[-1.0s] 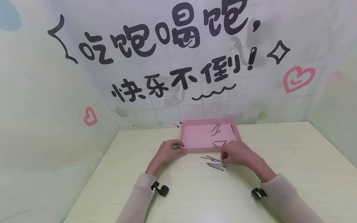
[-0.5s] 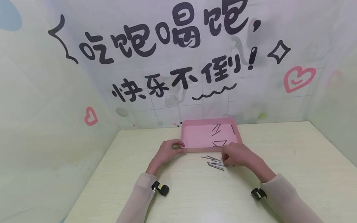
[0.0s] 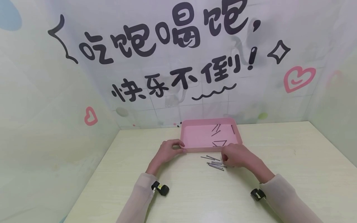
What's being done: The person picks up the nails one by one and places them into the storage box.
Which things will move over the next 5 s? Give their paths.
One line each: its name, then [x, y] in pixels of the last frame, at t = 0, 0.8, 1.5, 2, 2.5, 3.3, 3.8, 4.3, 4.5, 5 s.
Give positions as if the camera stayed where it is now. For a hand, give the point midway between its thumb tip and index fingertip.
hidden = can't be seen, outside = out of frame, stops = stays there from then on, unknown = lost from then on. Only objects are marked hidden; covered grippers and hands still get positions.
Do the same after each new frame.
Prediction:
dark metal nail: [217, 162] [217, 161] [216, 159] [216, 153] [216, 147] [218, 144] [218, 142] stops
right hand: [221, 163] [220, 159] [220, 158] [217, 152] [217, 148] [219, 144] stops

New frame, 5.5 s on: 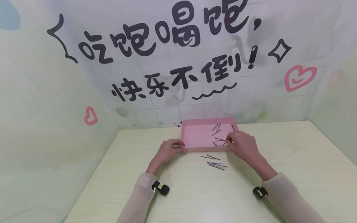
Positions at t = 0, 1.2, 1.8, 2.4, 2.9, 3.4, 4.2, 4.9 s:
dark metal nail: [218, 165] [218, 165] [218, 164] [219, 163] [218, 162] [218, 159] [218, 153] [218, 147]
right hand: [222, 141] [216, 153] [219, 164] [221, 162] [220, 161] [219, 158] [219, 154] [218, 148]

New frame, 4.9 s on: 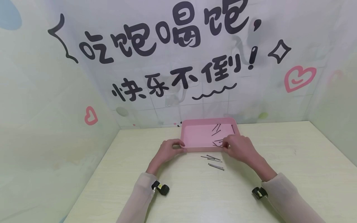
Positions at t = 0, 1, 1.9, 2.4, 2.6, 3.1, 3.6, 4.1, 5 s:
right hand: [218, 148] [222, 145] [222, 144] [217, 146] [215, 148] [214, 161] [216, 164] [219, 162] [221, 161]

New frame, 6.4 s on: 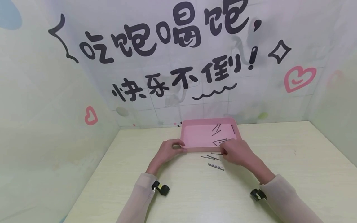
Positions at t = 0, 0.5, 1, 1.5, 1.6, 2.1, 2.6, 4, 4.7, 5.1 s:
dark metal nail: [216, 154] [216, 149] [217, 145] [219, 144] [220, 144] hidden hidden hidden hidden hidden
right hand: [219, 155] [218, 151] [218, 147] [221, 145] [222, 145] [218, 143] [214, 157] [220, 159] [222, 155] [218, 153]

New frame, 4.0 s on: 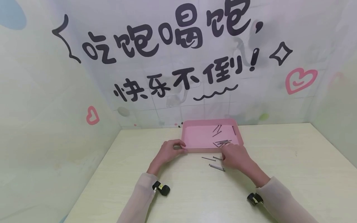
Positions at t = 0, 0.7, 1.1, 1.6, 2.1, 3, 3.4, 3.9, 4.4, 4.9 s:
dark metal nail: [218, 158] [218, 156] [217, 151] [217, 148] [220, 144] [221, 143] hidden hidden hidden hidden
dark metal nail: [209, 159] [209, 159] [209, 159] [209, 159] [209, 159] [209, 159] [209, 159] [209, 158] [215, 160] [218, 163]
right hand: [221, 160] [223, 156] [219, 154] [217, 148] [220, 144] [221, 143] [211, 157] [213, 161] [216, 162] [220, 160]

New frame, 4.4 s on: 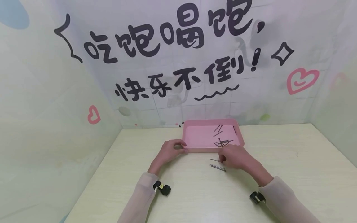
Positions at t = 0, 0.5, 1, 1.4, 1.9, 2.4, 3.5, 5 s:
dark metal nail: [216, 160] [219, 163] [219, 163] [219, 161] [219, 159] [218, 154] [220, 146] hidden
right hand: [217, 162] [220, 160] [222, 161] [222, 160] [221, 159] [221, 156] [220, 147] [216, 165]

